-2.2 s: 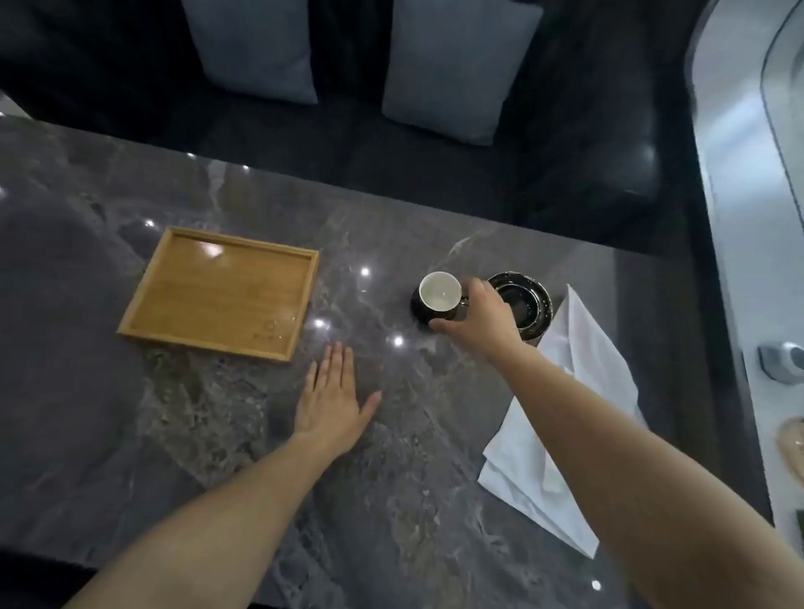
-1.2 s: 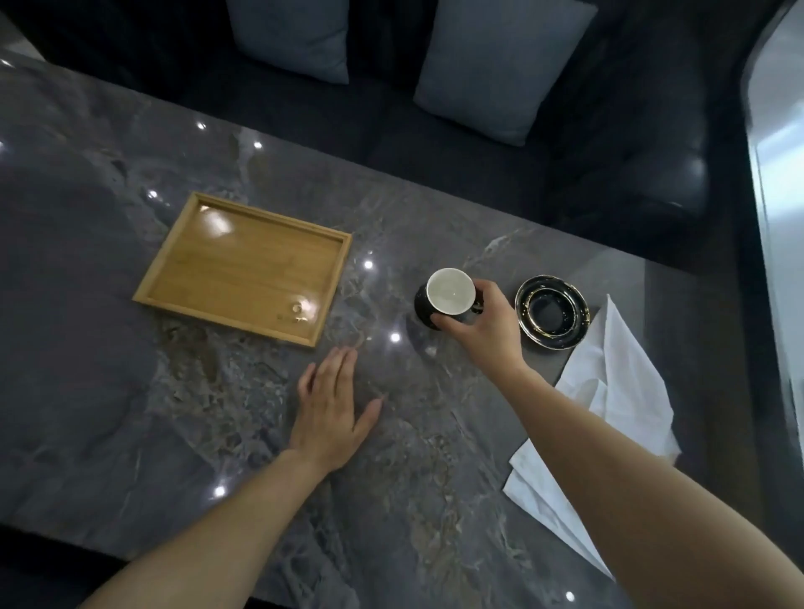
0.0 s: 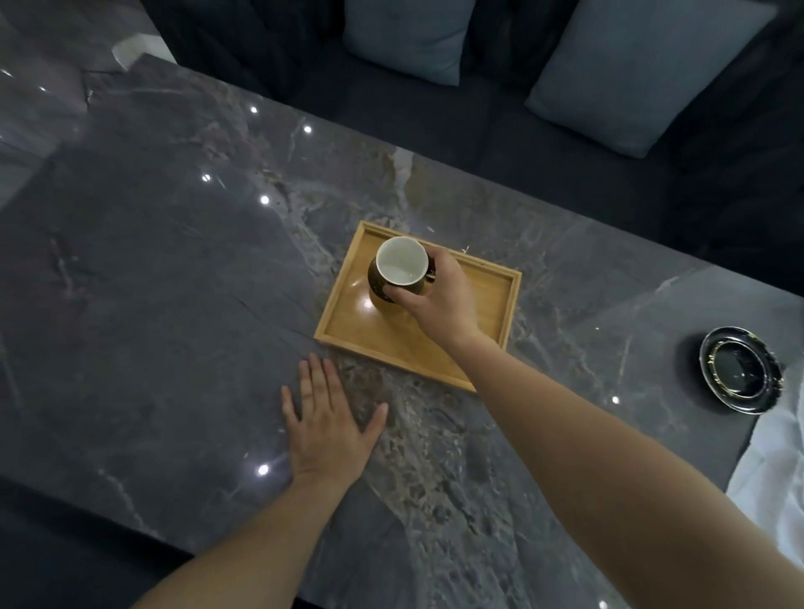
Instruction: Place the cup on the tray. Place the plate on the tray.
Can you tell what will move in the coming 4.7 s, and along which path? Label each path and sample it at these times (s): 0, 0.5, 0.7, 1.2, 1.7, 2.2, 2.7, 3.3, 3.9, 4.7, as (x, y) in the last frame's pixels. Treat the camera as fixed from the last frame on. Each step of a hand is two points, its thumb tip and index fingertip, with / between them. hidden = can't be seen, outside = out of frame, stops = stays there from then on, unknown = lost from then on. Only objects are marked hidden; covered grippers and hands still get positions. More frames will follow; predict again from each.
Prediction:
black and gold cup with white inside: (400, 269) (380, 255) stops
black plate with gold rim: (740, 370) (740, 370) (740, 370) (740, 370) (740, 370) (740, 370) (740, 370) (739, 372) (702, 376) (499, 317)
left hand: (379, 403)/(320, 364) (380, 404)/(321, 365) (379, 405)/(321, 366) (375, 403)/(323, 366) (448, 371)/(424, 369) (614, 388)/(591, 377) (710, 381)/(683, 371) (713, 373)/(688, 344) (673, 382)/(653, 367) (466, 332)/(455, 322)
right hand: (385, 289)/(415, 251) (364, 271)/(394, 239) (361, 270)/(392, 238) (388, 291)/(429, 254) (524, 377)/(542, 352) (694, 431)/(701, 411) (799, 419)/(801, 418) (767, 404)/(773, 401) (734, 412)/(735, 396) (531, 347)/(532, 327)

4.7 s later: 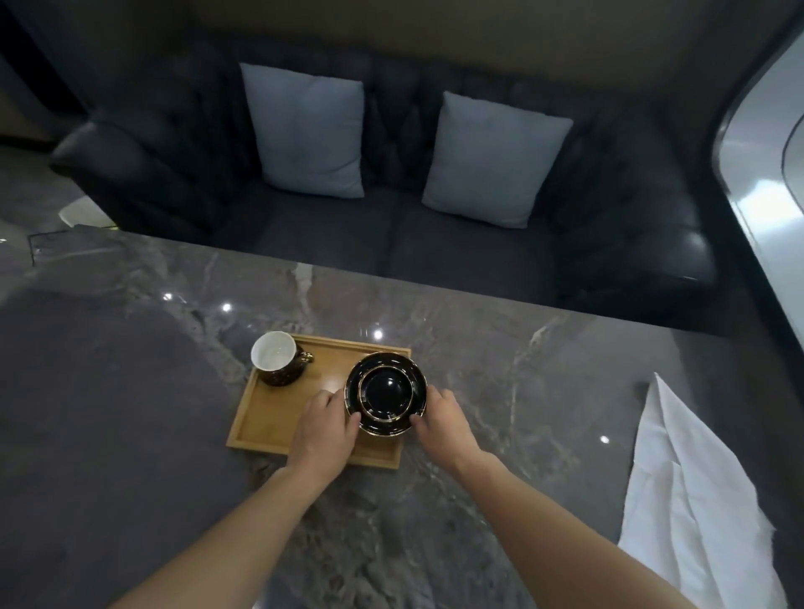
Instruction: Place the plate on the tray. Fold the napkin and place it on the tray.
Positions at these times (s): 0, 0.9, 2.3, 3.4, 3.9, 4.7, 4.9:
black plate with gold rim: (386, 393) (359, 386) stops
white cloth napkin: (697, 509) (697, 509) (697, 509) (699, 526) (636, 531) (648, 361) (683, 310)
left hand: (357, 413)/(349, 406) (332, 401)/(321, 382) (566, 567)/(550, 532) (616, 552)/(610, 560) (523, 497)/(521, 495) (493, 235)/(499, 252) (520, 161)/(530, 176)
right hand: (417, 414)/(418, 396) (386, 401)/(401, 380) (665, 597)/(673, 593) (707, 593)/(707, 593) (774, 521)/(779, 542) outside outside

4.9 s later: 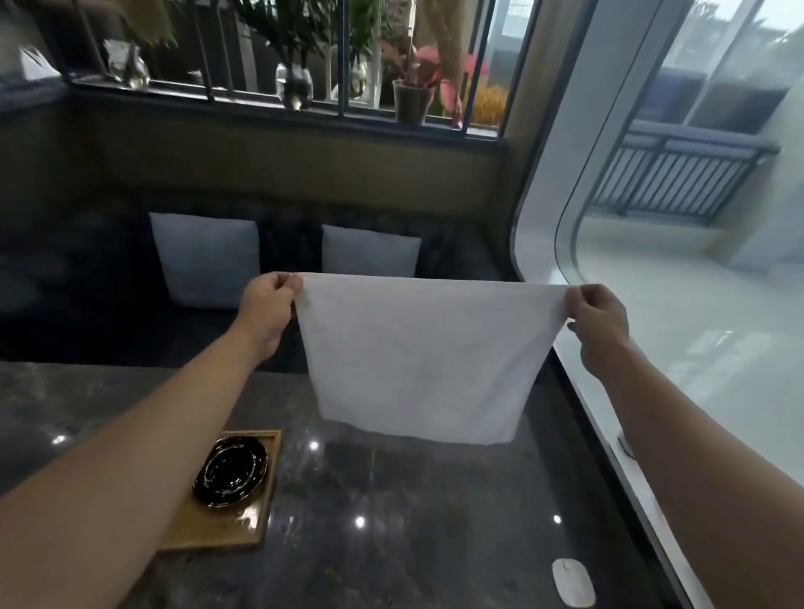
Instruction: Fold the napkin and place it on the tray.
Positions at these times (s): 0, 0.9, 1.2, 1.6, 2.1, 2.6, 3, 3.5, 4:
white cloth napkin: (425, 358) (402, 510) (402, 589) outside (401, 596) stops
left hand: (298, 278)/(307, 286) (264, 532)/(271, 538) outside (266, 584)/(269, 603) (282, 528)/(284, 541) (286, 524)/(283, 540) (352, 607)/(337, 564) (355, 608)/(333, 564) outside/(314, 567)
right hand: (571, 292)/(567, 298) (541, 528)/(542, 546) outside (531, 574)/(534, 593) (511, 522)/(514, 537) (503, 518)/(505, 532) (460, 588)/(466, 556) (428, 605)/(435, 555) (502, 597)/(511, 560)

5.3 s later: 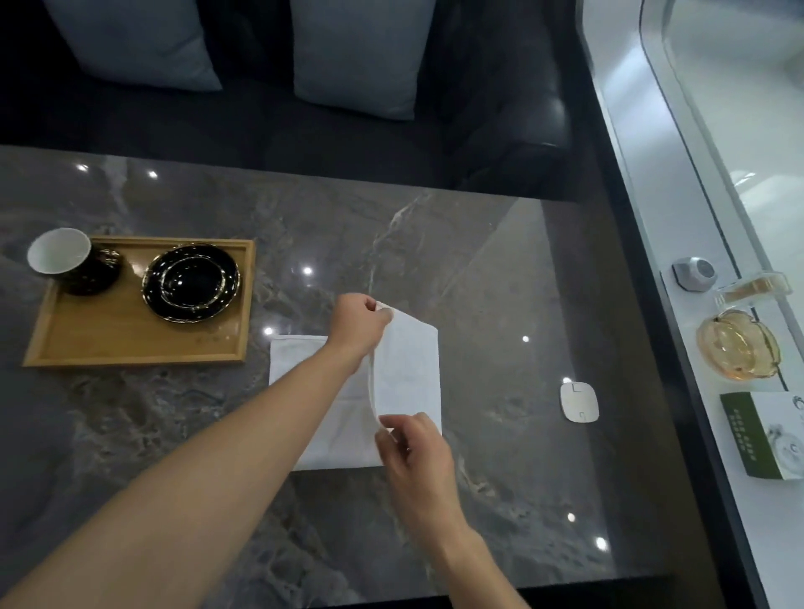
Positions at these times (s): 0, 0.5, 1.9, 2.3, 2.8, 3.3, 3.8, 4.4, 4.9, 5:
white cloth napkin: (392, 383) (341, 399) (343, 402) (334, 405) (358, 382) (372, 258) (358, 357) (358, 386) stops
left hand: (388, 315)/(381, 327) (297, 330)/(298, 339) (333, 402)/(312, 361) (345, 345)/(344, 328) (324, 316)/(311, 326) (307, 219)/(311, 228) (298, 364)/(298, 367) (297, 357)/(294, 365) (295, 356)/(293, 358) (297, 355)/(290, 355)
right hand: (385, 431)/(380, 420) (287, 461)/(288, 438) (369, 380)/(390, 344) (394, 350)/(390, 345) (417, 335)/(428, 336) (453, 233)/(446, 244) (426, 362)/(427, 377) (422, 361)/(424, 377) (419, 353)/(423, 372) (419, 353)/(427, 374)

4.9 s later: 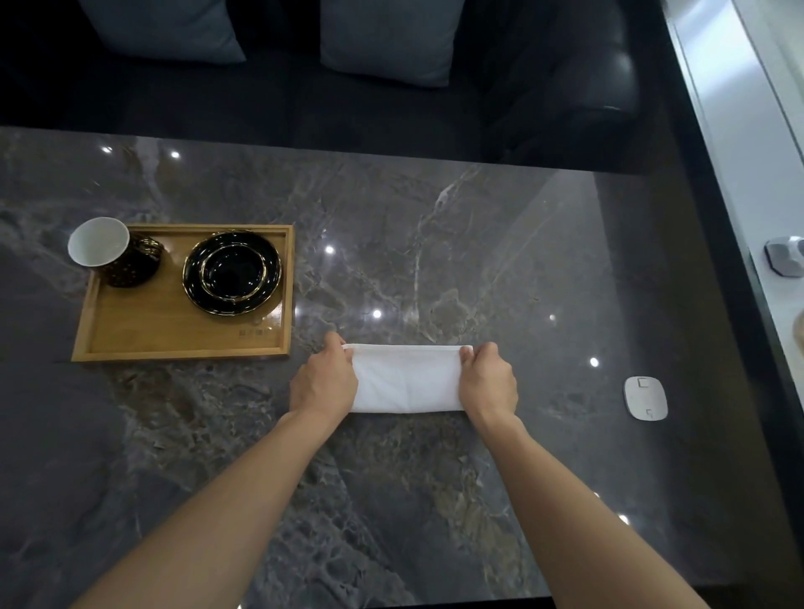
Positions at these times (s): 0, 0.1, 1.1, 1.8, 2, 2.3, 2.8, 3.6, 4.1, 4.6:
white cloth napkin: (407, 378) (407, 378) (415, 379) (423, 378) (412, 377) (360, 376) (373, 374) (362, 376) (368, 376) (315, 395)
left hand: (342, 349)/(340, 351) (344, 348)/(336, 348) (403, 389)/(398, 344) (406, 388)/(399, 342) (400, 386)/(398, 338) (327, 390)/(319, 350) (323, 392)/(317, 352) (354, 390)/(339, 342) (359, 385)/(344, 334) (294, 346)/(296, 346)
right hand: (471, 345)/(476, 365) (472, 346)/(479, 367) (444, 369)/(464, 334) (463, 370)/(455, 375) (438, 374)/(427, 371) (376, 376)/(378, 361) (343, 382)/(342, 368) (368, 384)/(391, 341) (391, 373)/(393, 369) (317, 363)/(320, 348)

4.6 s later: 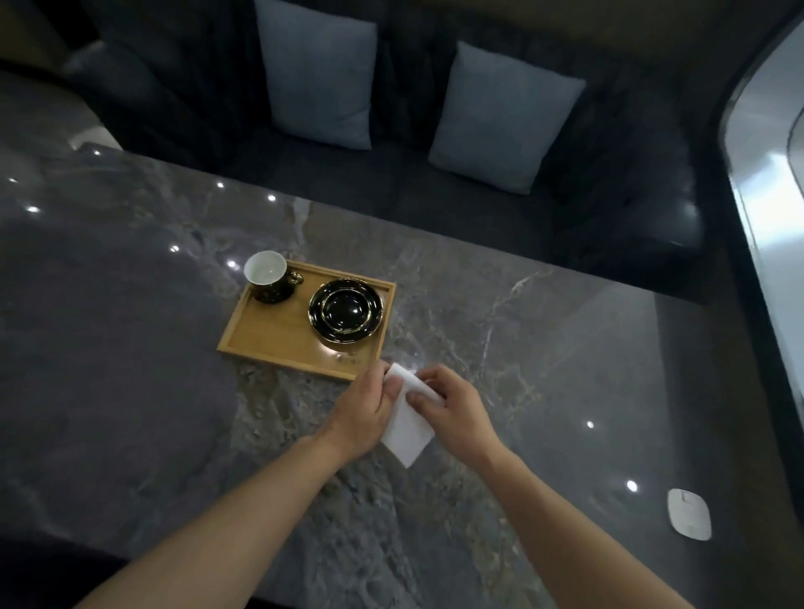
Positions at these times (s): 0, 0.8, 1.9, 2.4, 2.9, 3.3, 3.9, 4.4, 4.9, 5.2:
white cloth napkin: (407, 418) (249, 337) (244, 312) (230, 299) stops
left hand: (400, 376)/(395, 378) (237, 317)/(245, 319) (239, 320)/(238, 303) (256, 287)/(254, 261) (259, 278)/(261, 255) (233, 294)/(229, 279) (243, 339)/(243, 302) (285, 332)/(288, 299) (331, 331)/(311, 284) (331, 332)/(312, 284)
right hand: (411, 394)/(414, 383) (288, 335)/(282, 337) (287, 327)/(298, 318) (268, 290)/(289, 262) (276, 283)/(290, 262) (278, 316)/(297, 293) (262, 341)/(284, 318) (325, 340)/(356, 312) (344, 337)/(388, 291) (342, 337)/(386, 293)

